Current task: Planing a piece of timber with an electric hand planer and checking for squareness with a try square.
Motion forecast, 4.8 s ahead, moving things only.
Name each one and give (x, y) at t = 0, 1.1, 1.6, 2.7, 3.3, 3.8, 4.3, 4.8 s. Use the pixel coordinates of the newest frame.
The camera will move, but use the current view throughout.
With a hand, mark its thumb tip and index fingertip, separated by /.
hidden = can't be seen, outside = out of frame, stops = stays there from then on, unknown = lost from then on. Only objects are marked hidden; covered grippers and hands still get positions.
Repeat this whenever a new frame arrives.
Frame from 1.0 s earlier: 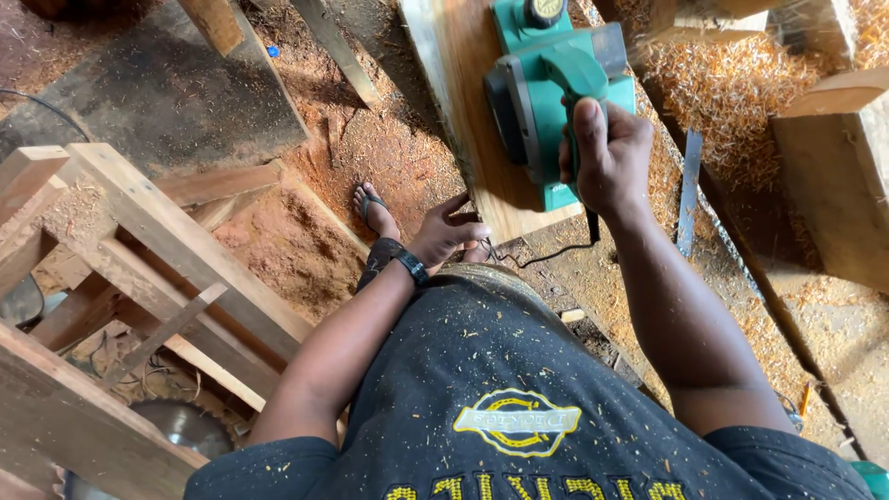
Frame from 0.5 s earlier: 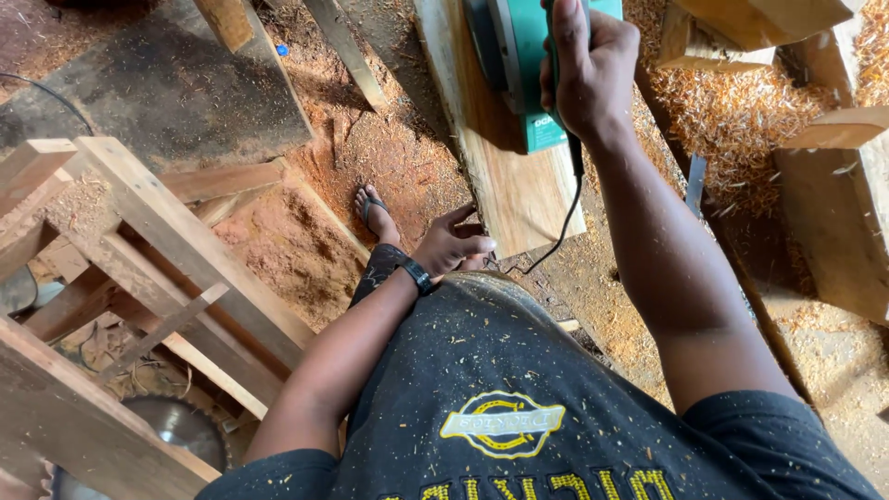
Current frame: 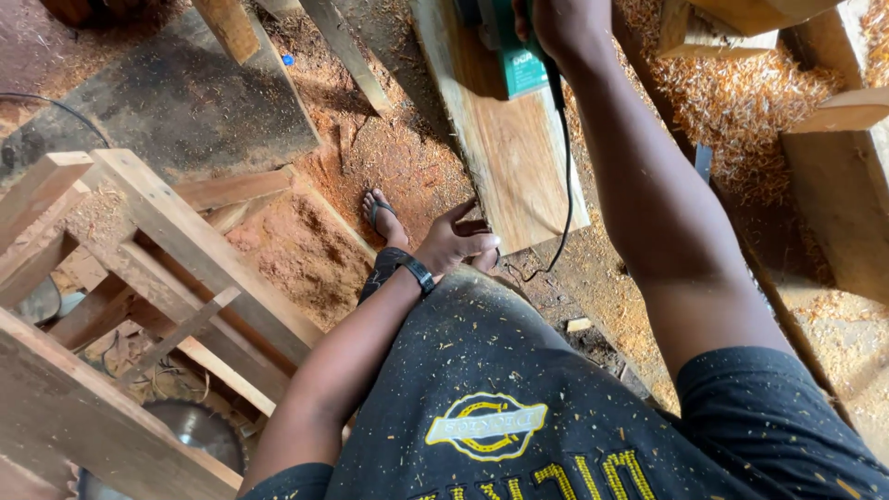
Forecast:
green electric hand planer: (511, 28) (759, 337) (749, 330) (752, 340) stops
thick timber slab with bark edge: (506, 128) (540, 142) (540, 142) (525, 122) (527, 77) (526, 59) (527, 64) (540, 105)
steel try square with black handle: (703, 164) (703, 164) (674, 201) (391, 43) outside outside outside (553, 87)
left hand: (495, 244)/(480, 224) (645, 258)/(681, 220) (645, 282)/(672, 243) (344, 76)/(363, 109) outside outside outside (439, 127)/(436, 171)
right hand: outside/(541, 23) (785, 348)/(783, 348) (809, 355)/(777, 343) (533, 244)/(520, 243) (546, 194)/(533, 183) (540, 185)/(529, 173) (536, 192)/(523, 187) (522, 205)/(492, 212)

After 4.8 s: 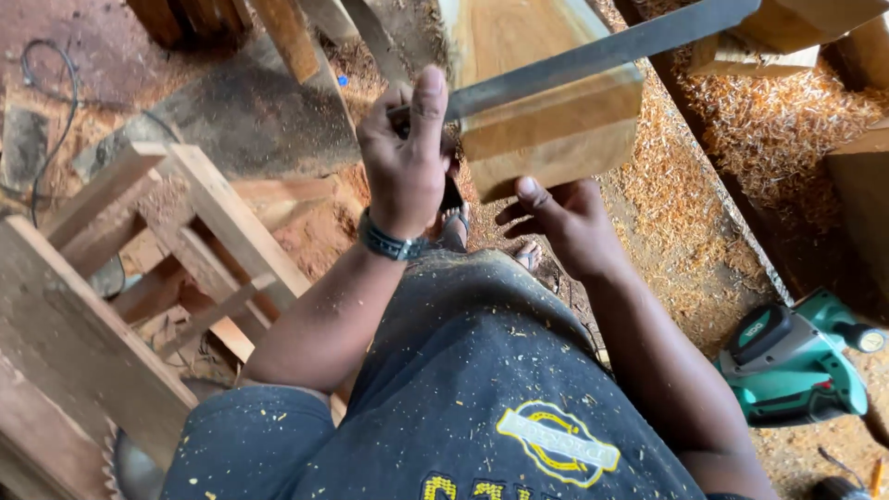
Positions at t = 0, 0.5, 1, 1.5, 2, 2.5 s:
thick timber slab with bark edge: (539, 86) (542, 111) (547, 110) (596, 132) (553, 147) (552, 145)
steel try square with black handle: (556, 72) (566, 95) (297, 127) (314, 114) (362, 118) (582, 265)
left hand: (431, 90)/(433, 139) (447, 104)/(431, 151) (301, 153)/(312, 185) (317, 151)/(319, 178) (363, 143)/(362, 162) (509, 285)/(523, 271)
right hand: (521, 184)/(496, 195) (525, 195)/(501, 200) (614, 187)/(596, 187) (577, 262)/(608, 242) (568, 277)/(550, 266) (650, 289)/(674, 279)

